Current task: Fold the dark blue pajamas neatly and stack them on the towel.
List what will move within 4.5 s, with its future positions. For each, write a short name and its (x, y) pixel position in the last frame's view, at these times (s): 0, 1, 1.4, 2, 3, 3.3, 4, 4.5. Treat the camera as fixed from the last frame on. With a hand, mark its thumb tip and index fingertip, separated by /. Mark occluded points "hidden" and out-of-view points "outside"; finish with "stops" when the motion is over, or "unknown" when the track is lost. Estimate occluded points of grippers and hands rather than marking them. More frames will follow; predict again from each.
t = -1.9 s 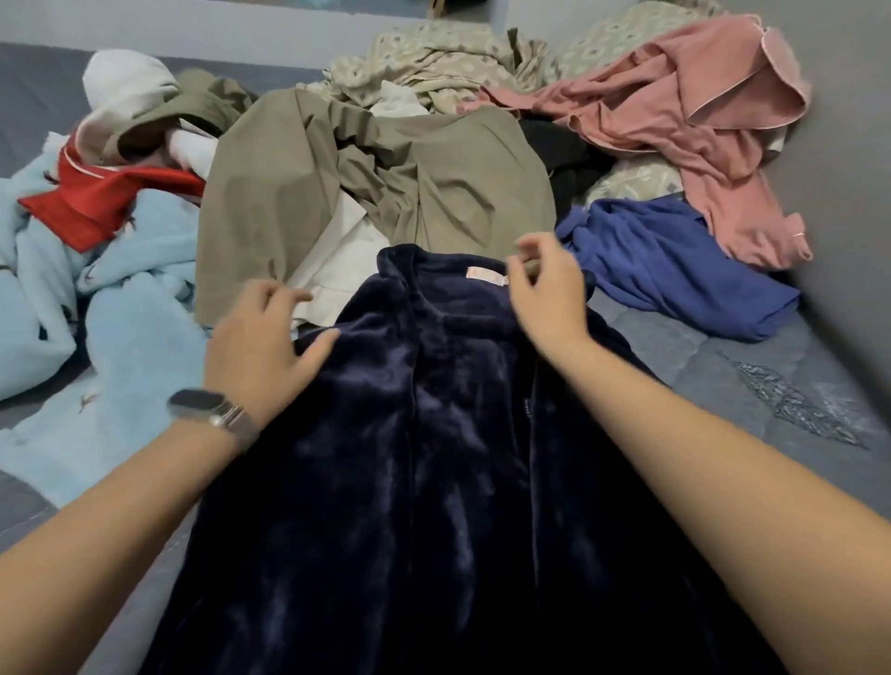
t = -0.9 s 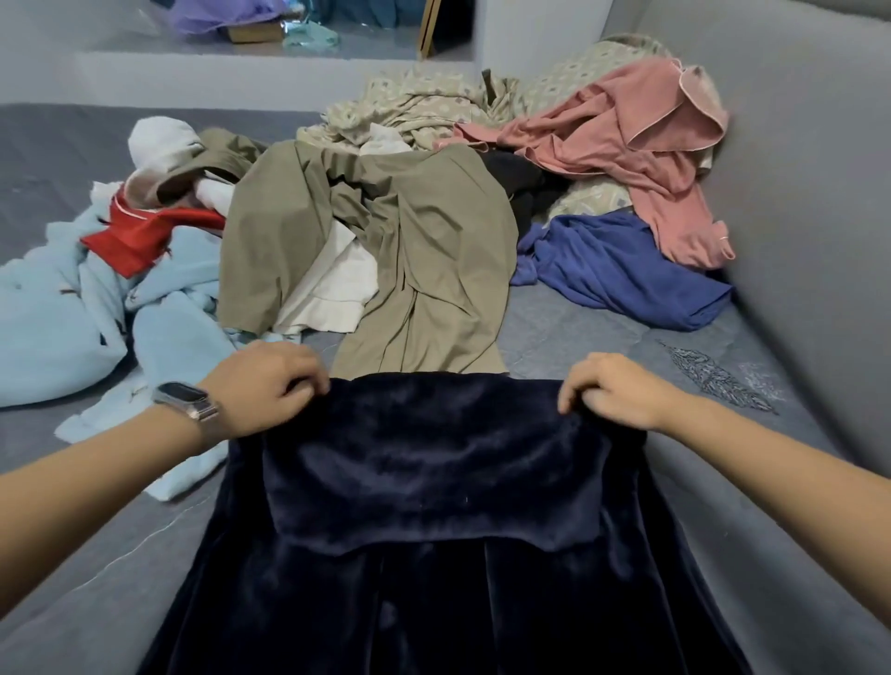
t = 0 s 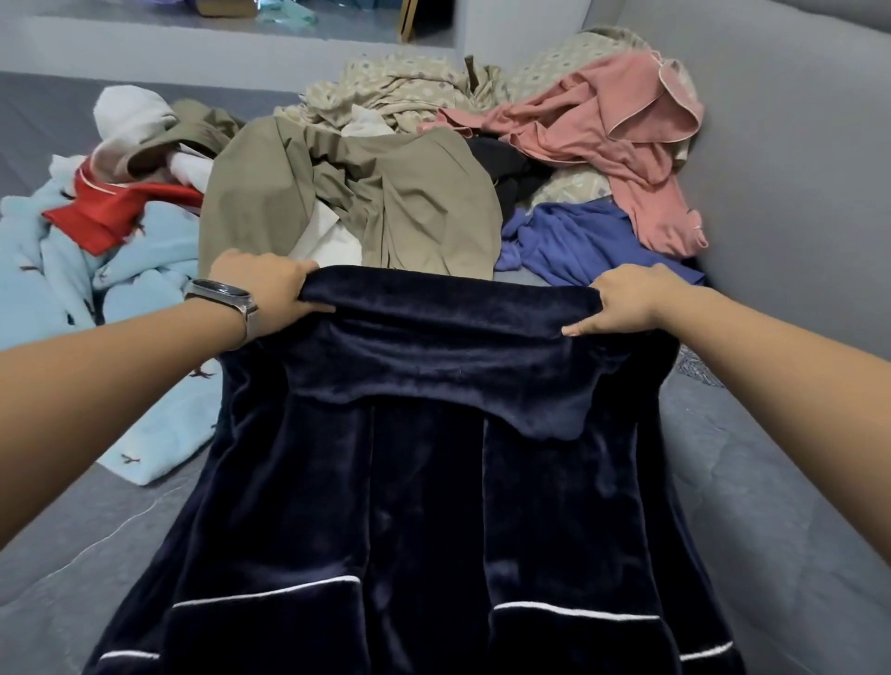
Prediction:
dark blue velvet pajama top: (432, 473) (405, 657) outside outside (431, 434) (432, 418) (427, 449) (437, 634)
left hand: (344, 297)/(318, 276) outside outside/(12, 643) outside/(120, 642) (317, 347)/(349, 328) (372, 299)/(370, 259) (340, 321)/(323, 305) outside
right hand: (556, 327)/(609, 317) outside outside/(682, 618) (650, 639)/(637, 617) (505, 398)/(515, 341) (534, 296)/(553, 265) (548, 331)/(556, 301) (639, 623)/(613, 581)

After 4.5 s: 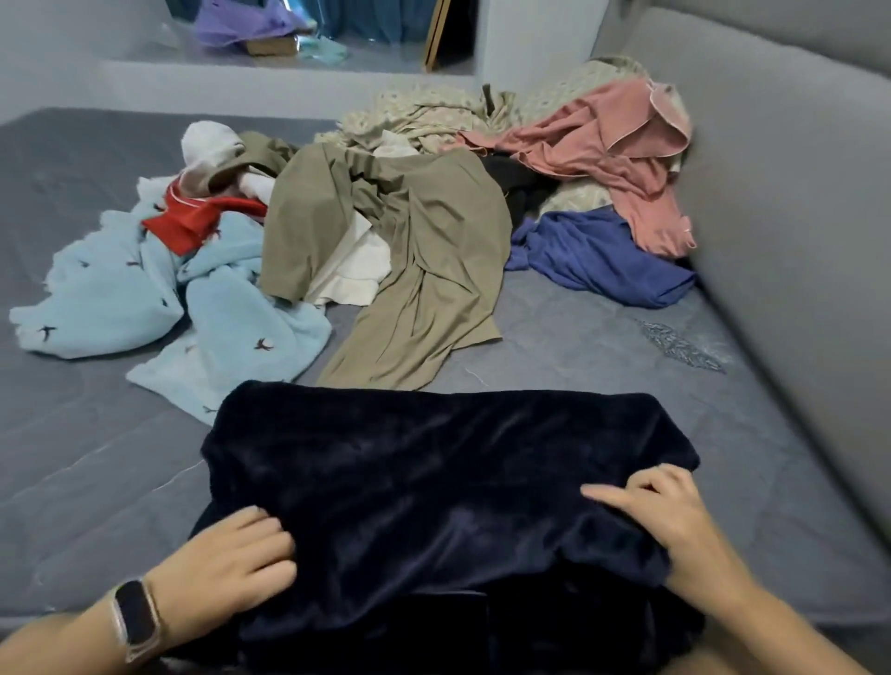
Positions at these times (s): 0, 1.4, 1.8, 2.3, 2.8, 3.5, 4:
dark blue velvet pajama top: (448, 518) (426, 528) (414, 535) (248, 554) (263, 529) (250, 526) (283, 528)
left hand: (288, 539)/(280, 563) (409, 628)/(413, 550) (406, 593)/(408, 528) (127, 480)/(231, 461) (176, 526)/(206, 509) (156, 568)/(155, 540) (270, 484)/(260, 431)
right hand: (605, 523)/(585, 489) (608, 555)/(645, 558) (586, 529)/(603, 539) (154, 465)/(203, 494) (153, 570)/(206, 473) (280, 513)/(329, 440) (221, 567)/(263, 489)

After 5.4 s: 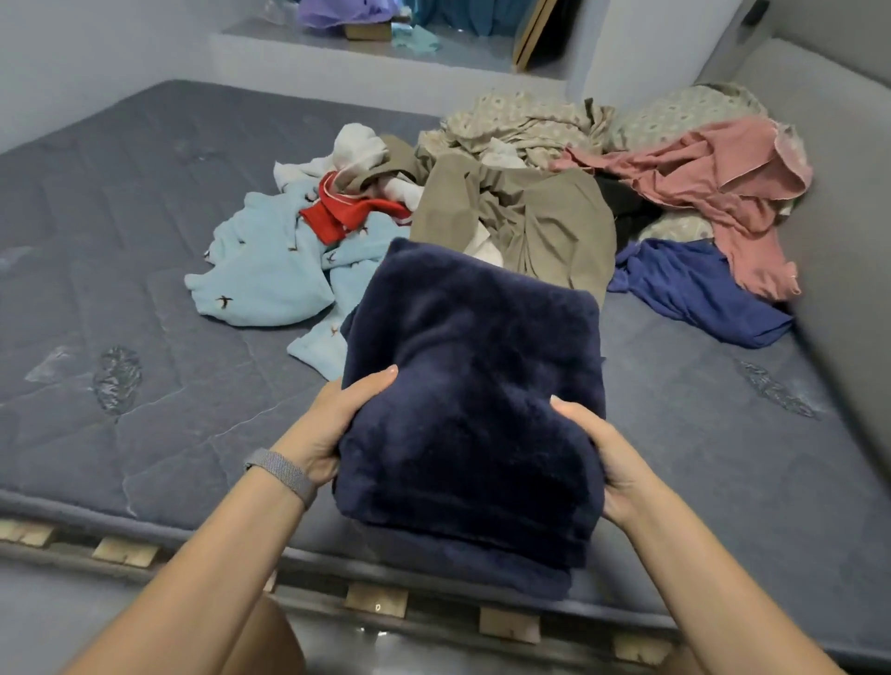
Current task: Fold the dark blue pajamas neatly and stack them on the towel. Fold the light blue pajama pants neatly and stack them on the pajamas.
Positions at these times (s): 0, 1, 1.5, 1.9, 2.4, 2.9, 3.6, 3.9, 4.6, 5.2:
dark blue velvet pajama top: (473, 411) outside outside outside outside outside outside outside stops
light blue pajama pants: (262, 262) (262, 262) (262, 262) (262, 262) (262, 262) (262, 262) (262, 262) (262, 262) (264, 245) (29, 37)
right hand: (542, 405)/(518, 411) outside outside outside outside outside outside (87, 267)/(103, 262) (231, 255)/(274, 259) outside

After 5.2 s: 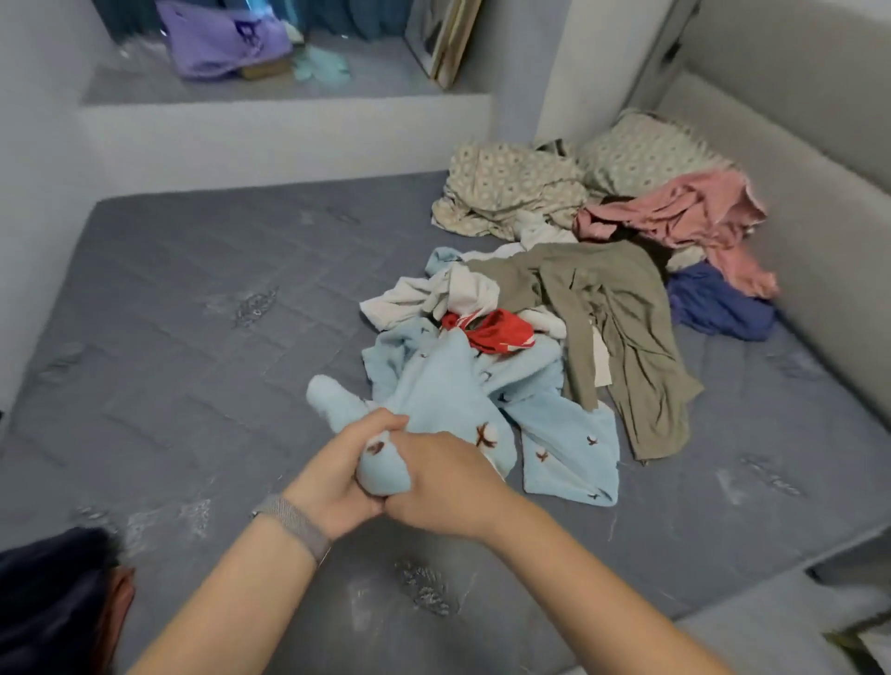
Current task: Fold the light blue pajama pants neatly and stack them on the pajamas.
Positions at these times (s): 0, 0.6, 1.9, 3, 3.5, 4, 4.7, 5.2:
light blue pajama pants: (425, 397) (252, 282) outside outside (791, 352) (666, 406) (855, 438) outside
right hand: (381, 491)/(370, 461) outside/(98, 536) outside outside outside/(880, 262) (768, 417)/(756, 404) outside outside

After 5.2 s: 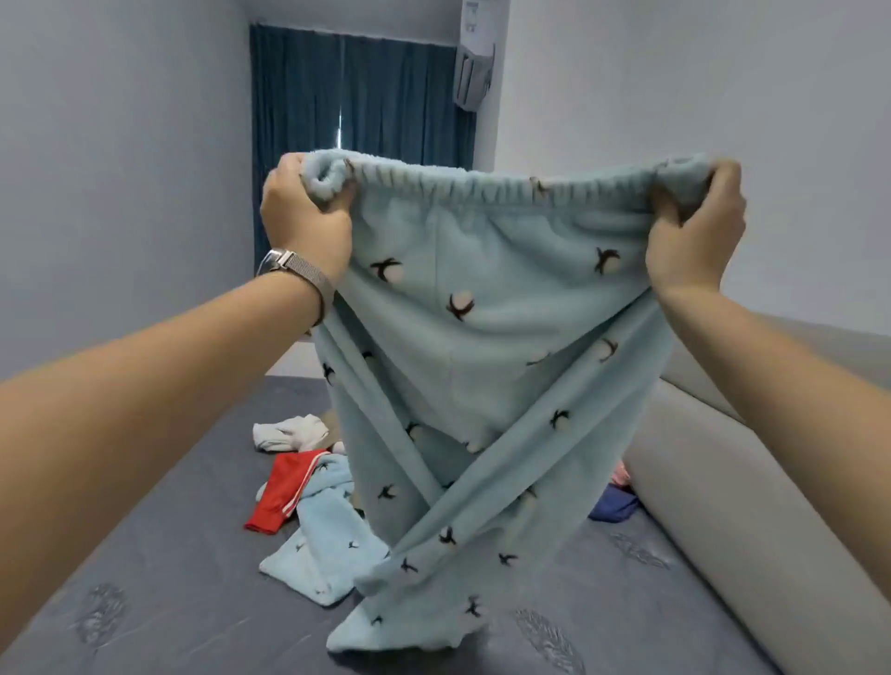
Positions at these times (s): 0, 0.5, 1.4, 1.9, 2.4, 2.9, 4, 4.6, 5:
light blue pajama pants: (473, 390) (467, 458) (470, 571) (475, 562) (468, 579) (459, 569) (455, 604) (440, 596) (431, 606)
left hand: (343, 172)/(319, 167) (383, 324)/(368, 325) (458, 538)/(440, 513) (431, 628)/(413, 639) (405, 642)/(397, 651) (318, 584)/(354, 578) outside (367, 645)/(368, 629) outside
right hand: (665, 190)/(680, 181) (565, 321)/(567, 315) (501, 525)/(511, 513) (530, 637)/(524, 609) (496, 649)/(531, 610) (570, 609)/(577, 599) outside/(551, 671) (488, 655)/(488, 645) (502, 667)/(503, 658)

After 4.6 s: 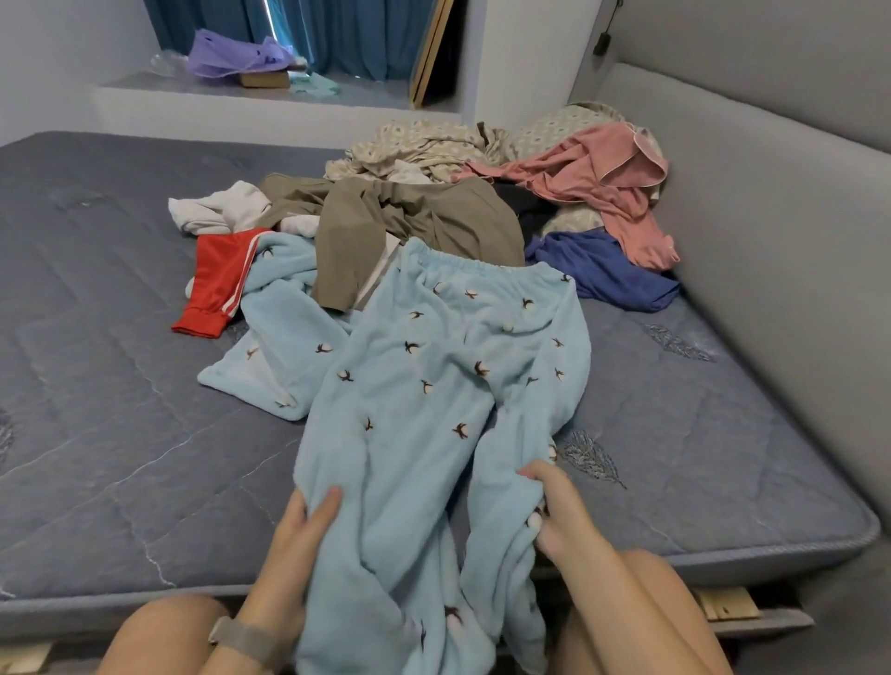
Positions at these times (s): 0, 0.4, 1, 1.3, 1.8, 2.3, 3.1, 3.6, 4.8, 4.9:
light blue pajama pants: (445, 418) (433, 423) (440, 439) (456, 452) (464, 442) (478, 454) (463, 444) (466, 458) (474, 464) (476, 467)
left hand: (342, 487)/(344, 464) (367, 558)/(326, 523) (502, 629)/(488, 635) outside (520, 551)/(503, 544) (467, 556)/(481, 542) (398, 613)/(392, 614) (354, 620)/(348, 594) (322, 614)/(320, 587) (343, 635)/(336, 617)
right hand: (512, 480)/(512, 468) (525, 484)/(524, 471) (551, 515)/(535, 498) (614, 506)/(578, 505) (583, 539)/(547, 531) (640, 523)/(620, 514) (584, 563)/(624, 548) (381, 661)/(399, 579) (491, 519)/(477, 518) (491, 527)/(480, 522)

